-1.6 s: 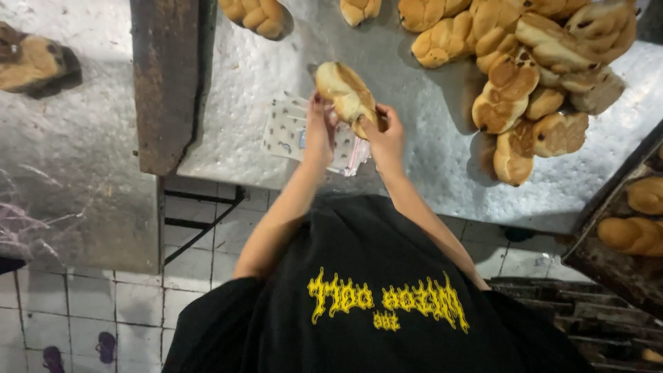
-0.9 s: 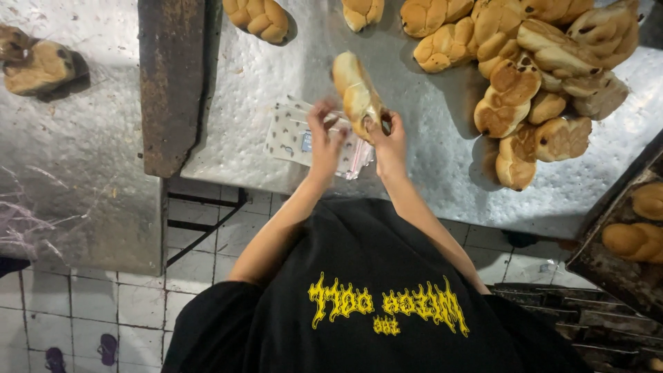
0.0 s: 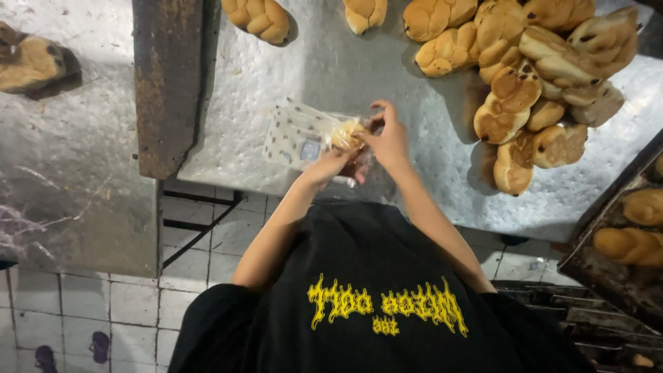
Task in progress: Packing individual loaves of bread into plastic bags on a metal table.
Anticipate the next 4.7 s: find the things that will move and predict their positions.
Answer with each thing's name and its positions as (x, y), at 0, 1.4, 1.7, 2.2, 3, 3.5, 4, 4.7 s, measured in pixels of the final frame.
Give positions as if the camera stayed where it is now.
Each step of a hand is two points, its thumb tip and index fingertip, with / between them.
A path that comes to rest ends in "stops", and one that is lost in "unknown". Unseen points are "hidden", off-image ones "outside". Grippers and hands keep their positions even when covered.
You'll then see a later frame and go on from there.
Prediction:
golden bread loaf: (257, 18) (255, 43) (277, 71) (393, 111) (374, 159) (374, 152) (352, 125) (333, 103)
stack of printed plastic bags: (309, 139) (310, 146) (324, 140) (331, 133) stops
clear plastic bag: hidden hidden hidden hidden (334, 134) (356, 110) (333, 106) (334, 108)
left hand: (358, 151)/(362, 159) (268, 70)/(242, 29) (281, 85)/(260, 53) (374, 126)/(365, 106) (361, 145)/(359, 143) (365, 134)/(336, 115) (322, 99)/(340, 100) (348, 114)/(350, 112)
right hand: (355, 135)/(375, 107) (346, 145)/(349, 133) (358, 135)/(362, 123) (380, 130)/(409, 93) (370, 177)/(375, 145) (367, 164)/(381, 135) (358, 157)/(374, 125) (358, 141)/(383, 103)

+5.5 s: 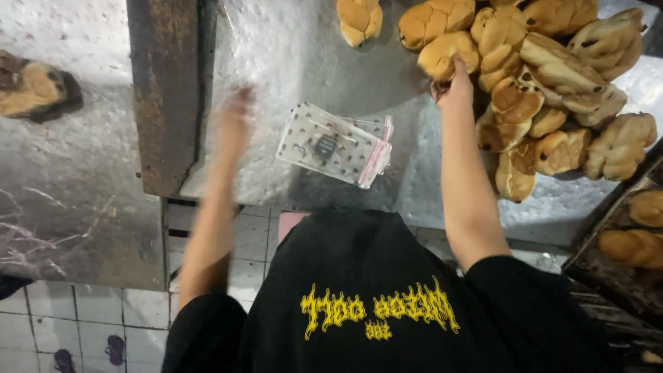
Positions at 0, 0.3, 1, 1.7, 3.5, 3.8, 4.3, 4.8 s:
golden bread loaf: (449, 56) (420, 128) (393, 167) (380, 167) hidden hidden hidden hidden
golden bread loaf: (560, 65) (560, 65) (560, 65) (560, 65) (540, 46) (538, 57) (399, 159) (382, 169)
clear plastic bag: hidden hidden (329, 149) (363, 112) hidden hidden hidden hidden
left hand: (239, 107)/(246, 91) (364, 172)/(366, 156) (357, 157)/(355, 155) (355, 151)/(331, 140) (237, 101)/(251, 88) (361, 167)/(362, 154) (352, 165)/(348, 162) (358, 170)/(355, 167)
right hand: (457, 51)/(445, 65) (421, 155)/(437, 130) (380, 182)/(383, 157) (369, 170)/(387, 145) (522, 64)/(562, 30) (521, 74)/(563, 49) (384, 181)/(401, 147) (373, 183)/(379, 166)

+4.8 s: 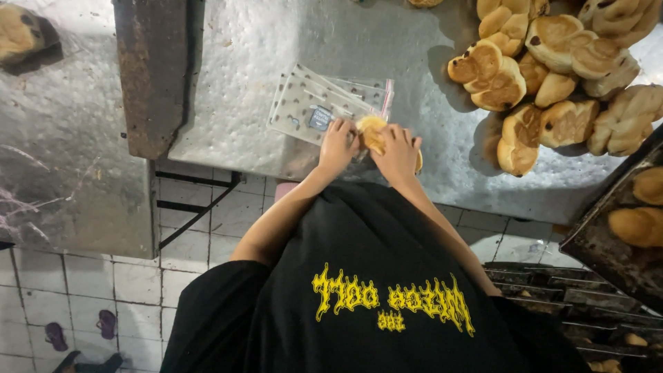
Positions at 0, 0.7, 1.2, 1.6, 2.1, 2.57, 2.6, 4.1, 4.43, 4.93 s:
golden bread loaf: (381, 139) (374, 131) (372, 93) (368, 96) (349, 101) (348, 100) (347, 101) hidden hidden hidden
golden bread loaf: (487, 76) (487, 76) (487, 76) (487, 76) (487, 76) (487, 76) (487, 76) (389, 141) (372, 131) (368, 105)
clear plastic bag: (322, 118) (332, 108) (365, 79) (365, 95) (346, 101) (351, 107) (350, 107) hidden hidden hidden
clear plastic bag: hidden hidden hidden hidden hidden hidden hidden (324, 116) (354, 100) (341, 73)
left hand: (356, 138)/(354, 134) (365, 110)/(353, 98) (375, 104)/(372, 93) (384, 108)/(383, 102) (369, 101)/(369, 100) (369, 132)/(371, 149) (362, 125)/(367, 144) (360, 134)/(358, 133) (374, 141)/(374, 130) (360, 90)/(358, 84)
right hand: (372, 152)/(379, 135) (371, 130)/(382, 108) (372, 125)/(397, 102) (378, 120)/(393, 99) (364, 129)/(380, 102) (370, 113)/(383, 112) (368, 113)/(380, 111) (368, 149)/(378, 129) (368, 145)/(380, 112) (359, 131)/(386, 99)

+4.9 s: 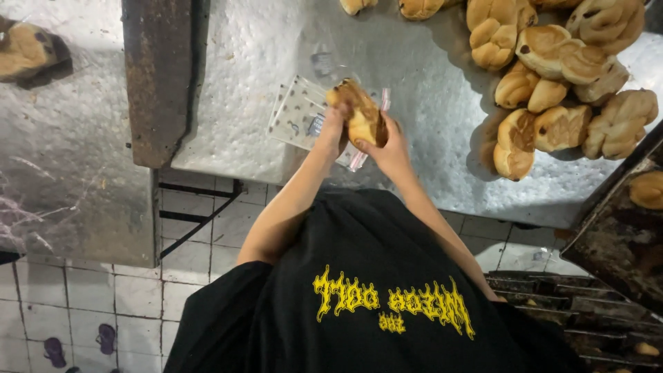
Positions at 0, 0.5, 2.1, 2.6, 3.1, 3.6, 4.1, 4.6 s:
golden bread loaf: (493, 32) (493, 32) (477, 25) (426, 62) (382, 122) (364, 145) (364, 148) (361, 136)
clear plastic bag: (338, 85) (359, 102) hidden hidden hidden hidden hidden hidden
clear plastic bag: hidden hidden hidden (323, 124) (319, 124) (321, 124) (325, 119) (340, 89)
left hand: (356, 101)/(354, 95) (369, 122)/(371, 113) (197, 51)/(199, 37) (355, 139)/(352, 133) (348, 134)/(346, 130) (349, 142)/(348, 140) (358, 140)/(352, 130) (343, 110)/(341, 101)
right hand: (356, 140)/(382, 109) (366, 129)/(382, 111) (476, 35)/(498, 19) (410, 98)/(438, 63) (380, 147)/(396, 114) (360, 165)/(372, 136) (355, 156)/(364, 124) (351, 138)/(375, 112)

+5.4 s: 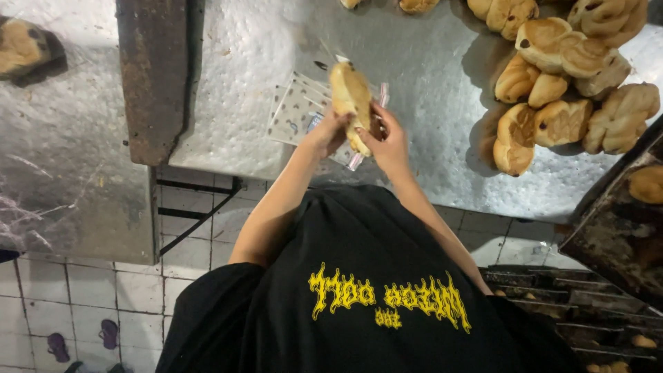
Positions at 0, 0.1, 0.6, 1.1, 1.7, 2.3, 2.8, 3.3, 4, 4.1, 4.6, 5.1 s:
golden bread loaf: (352, 106) (350, 113) (352, 106) (356, 118) (360, 101) (342, 91) (323, 98) hidden hidden hidden hidden hidden
golden bread loaf: (564, 48) (564, 48) (564, 48) (564, 48) (564, 48) (564, 48) (564, 48) (557, 50) (405, 129) (404, 135) (379, 152) (380, 148)
clear plastic bag: (340, 82) (337, 97) (341, 86) (351, 89) (352, 91) (341, 92) (323, 100) hidden hidden hidden hidden hidden
left hand: (357, 111)/(356, 98) (339, 98)/(346, 87) (344, 103)/(356, 96) (347, 107)/(366, 107) (338, 94)/(358, 95) (361, 99)/(359, 90) (307, 112)/(310, 113) (194, 72)/(197, 58) (356, 146)/(353, 135) (356, 141)/(352, 135) stops
right hand: (357, 134)/(374, 106) (354, 138)/(370, 107) (356, 129)/(369, 102) (374, 107)/(376, 104) (372, 141)/(390, 122) (364, 130)/(386, 103) (454, 103)/(476, 85) (574, 63)/(603, 64) (392, 152)/(415, 112) (393, 152)/(413, 115) (371, 164)/(371, 136) (361, 163)/(377, 128)

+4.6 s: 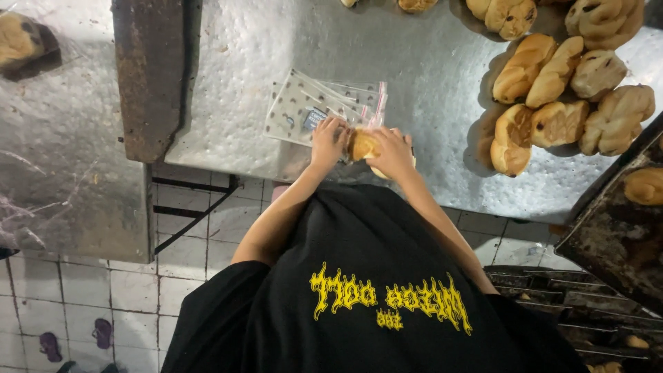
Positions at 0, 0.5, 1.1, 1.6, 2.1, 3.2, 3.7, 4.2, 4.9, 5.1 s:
golden bread loaf: (375, 148) (376, 145) (371, 147) (359, 130) (363, 103) (234, 36) hidden hidden hidden hidden
golden bread loaf: (511, 140) (511, 140) (511, 140) (511, 140) (511, 140) (515, 132) (500, 131) (457, 129) (377, 139) (372, 137)
golden bread loaf: (558, 123) (558, 123) (558, 123) (558, 123) (558, 123) (558, 123) (551, 122) (521, 136) stops
clear plastic bag: (317, 120) (318, 118) (319, 120) (347, 62) (350, 66) (233, 38) hidden hidden hidden hidden
left hand: (347, 132)/(347, 130) (348, 134)/(345, 132) (354, 137)/(351, 134) (371, 107)/(355, 93) (331, 86)/(347, 79) (206, 58)/(213, 66) (335, 131)/(342, 117) (349, 133)/(347, 126) stops
right hand: (367, 161)/(367, 132) (357, 159)/(374, 124) (358, 154)/(363, 127) (357, 129)/(374, 97) (367, 126)/(378, 107) (495, 113)/(528, 110) (494, 123)/(549, 128) (435, 148)/(478, 135) (362, 156)/(369, 124) (352, 148)/(359, 113)

